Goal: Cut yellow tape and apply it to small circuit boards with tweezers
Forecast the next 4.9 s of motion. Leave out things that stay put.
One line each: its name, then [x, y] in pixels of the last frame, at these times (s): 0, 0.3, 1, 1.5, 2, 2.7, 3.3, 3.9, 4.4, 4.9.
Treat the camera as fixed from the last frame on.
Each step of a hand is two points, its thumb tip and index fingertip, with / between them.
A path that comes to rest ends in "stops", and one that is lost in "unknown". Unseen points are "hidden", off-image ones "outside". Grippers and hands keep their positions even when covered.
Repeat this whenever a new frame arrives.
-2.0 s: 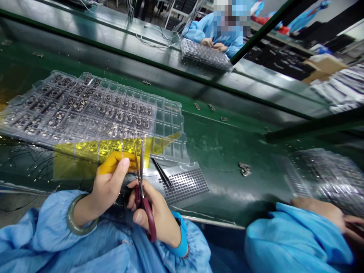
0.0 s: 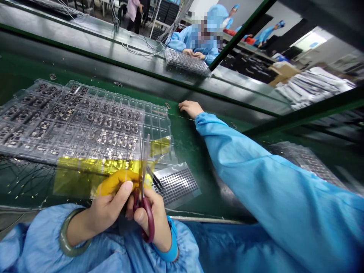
red-handled scissors: [143, 195] [142, 195] [132, 204] [130, 202] [130, 203] [130, 199] [131, 197] [133, 195] [137, 195] [137, 192]
yellow tape sheet: [100, 177] [102, 175] [96, 165] [95, 166] [95, 166] [94, 166] [96, 171] [98, 173] [101, 177] [100, 177]
left hand: [134, 183]/[133, 202] [122, 181]/[134, 183] [114, 165]/[121, 175] [116, 166]/[119, 182] [113, 167]/[122, 171] [113, 167]/[123, 172] [119, 173]/[129, 182] [122, 176]/[130, 183] [127, 181]/[135, 196] [127, 180]/[136, 191]
right hand: [136, 218]/[131, 207] [134, 219]/[132, 207] [123, 238]/[117, 199] [120, 232]/[115, 198] [120, 237]/[115, 199] [118, 228]/[116, 201] [121, 225]/[116, 196] [122, 224]/[118, 196] [128, 220]/[121, 196] [126, 217]/[126, 201]

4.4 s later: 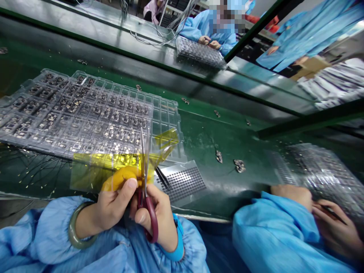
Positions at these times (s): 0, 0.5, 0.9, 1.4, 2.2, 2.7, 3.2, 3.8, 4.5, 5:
red-handled scissors: [145, 193] [145, 191] [147, 191] [152, 197] [137, 202] [137, 198] [138, 196] [141, 196] [141, 193] [144, 191]
yellow tape sheet: [108, 173] [107, 173] [112, 175] [108, 154] [109, 154] [109, 155] [111, 159] [114, 164] stops
left hand: [136, 179]/[143, 194] [134, 178]/[144, 189] [117, 182]/[132, 178] [116, 166]/[124, 169] [122, 165]/[125, 183] [123, 163]/[126, 179] [128, 168]/[132, 179] [133, 173]/[136, 179] [131, 173]/[134, 178] [133, 175]/[137, 188]
right hand: [137, 221]/[128, 193] [135, 217]/[133, 198] [134, 219]/[133, 194] [143, 225]/[133, 187] [126, 237]/[120, 191] [124, 228]/[121, 193] [126, 226]/[123, 193] [134, 224]/[122, 188] [130, 217]/[123, 190] [135, 217]/[127, 193]

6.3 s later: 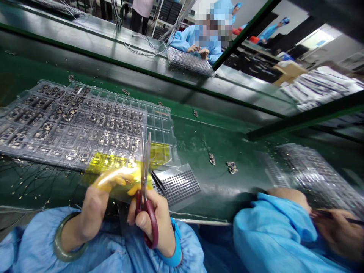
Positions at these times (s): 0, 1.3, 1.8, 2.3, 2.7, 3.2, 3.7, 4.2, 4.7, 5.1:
red-handled scissors: [144, 197] [134, 207] [135, 206] [134, 205] [134, 202] [134, 202] [137, 199] [139, 196] stops
yellow tape sheet: hidden [107, 165] [107, 164] [108, 165] [107, 165] [108, 168] [110, 174] [114, 176] [114, 177] [112, 180]
right hand: [137, 222]/[132, 204] [124, 246]/[119, 198] [130, 241]/[119, 199] [125, 239]/[119, 195] [121, 234]/[122, 203] [122, 231]/[121, 200] [127, 230]/[122, 198] [129, 222]/[128, 210] [130, 218]/[130, 211] [128, 221]/[130, 212]

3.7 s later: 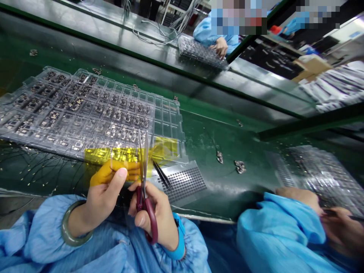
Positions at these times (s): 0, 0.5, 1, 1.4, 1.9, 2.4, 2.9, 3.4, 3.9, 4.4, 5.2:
red-handled scissors: [144, 194] [146, 191] [148, 190] [147, 191] [145, 193] [141, 194] [136, 204] [136, 203] [135, 198] [139, 198] [140, 193]
yellow tape sheet: [117, 167] [120, 169] [120, 170] [119, 173] [120, 173] [118, 163] [113, 157] [116, 161] [116, 160] [120, 168] [120, 171]
left hand: [124, 169]/[129, 166] [129, 171]/[138, 172] [130, 172]/[139, 171] [120, 176]/[131, 178] [121, 167]/[133, 174] [113, 159]/[125, 165] [112, 156]/[120, 160] [117, 160]/[123, 162] [118, 159]/[123, 164] [124, 166]/[128, 172] [126, 170]/[132, 171]
right hand: [135, 225]/[128, 192] [138, 218]/[134, 204] [138, 213]/[136, 205] [137, 216]/[136, 205] unknown

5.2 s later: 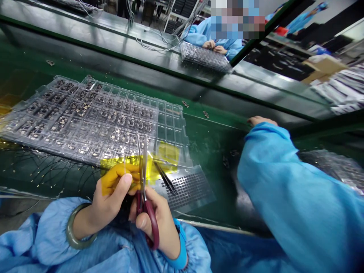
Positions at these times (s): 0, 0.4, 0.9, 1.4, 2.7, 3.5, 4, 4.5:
red-handled scissors: [144, 197] [146, 196] [148, 194] [152, 194] [143, 208] [145, 202] [145, 195] [145, 189]
yellow tape sheet: [125, 174] [125, 178] [125, 178] [128, 178] [130, 164] [130, 165] [133, 165] [133, 167]
left hand: [130, 173]/[136, 175] [132, 177]/[137, 177] [133, 177]/[137, 176] [120, 178]/[131, 182] [125, 165]/[129, 165] [126, 167]/[132, 169] [129, 165]/[135, 167] [129, 168]/[135, 171]
right hand: [138, 227]/[128, 196] [140, 224]/[134, 204] [141, 222]/[135, 202] [146, 222]/[140, 206] [134, 249]/[127, 197] [137, 230]/[132, 202] unknown

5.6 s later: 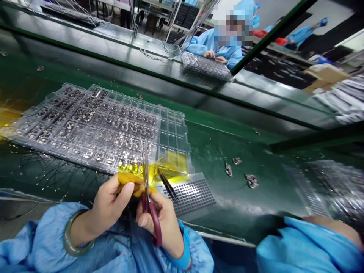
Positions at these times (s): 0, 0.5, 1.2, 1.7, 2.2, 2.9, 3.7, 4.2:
red-handled scissors: [148, 199] [149, 199] [149, 214] [144, 217] [141, 217] [142, 215] [145, 206] [150, 206]
yellow tape sheet: [133, 179] [132, 180] [135, 171] [135, 170] [133, 170] [133, 173] [138, 182] [141, 187]
left hand: [132, 182]/[138, 181] [132, 183]/[138, 182] [121, 170]/[123, 184] [125, 169]/[123, 184] [123, 169]/[120, 183] [125, 172]/[125, 185] [131, 181]/[133, 193] [137, 187]/[145, 194]
right hand: [139, 224]/[141, 211] [139, 222]/[135, 203] [149, 252]/[131, 205] [137, 258]/[128, 209] [133, 258]/[125, 208] [132, 251]/[126, 209] [137, 241]/[129, 206] [147, 240]/[143, 222]

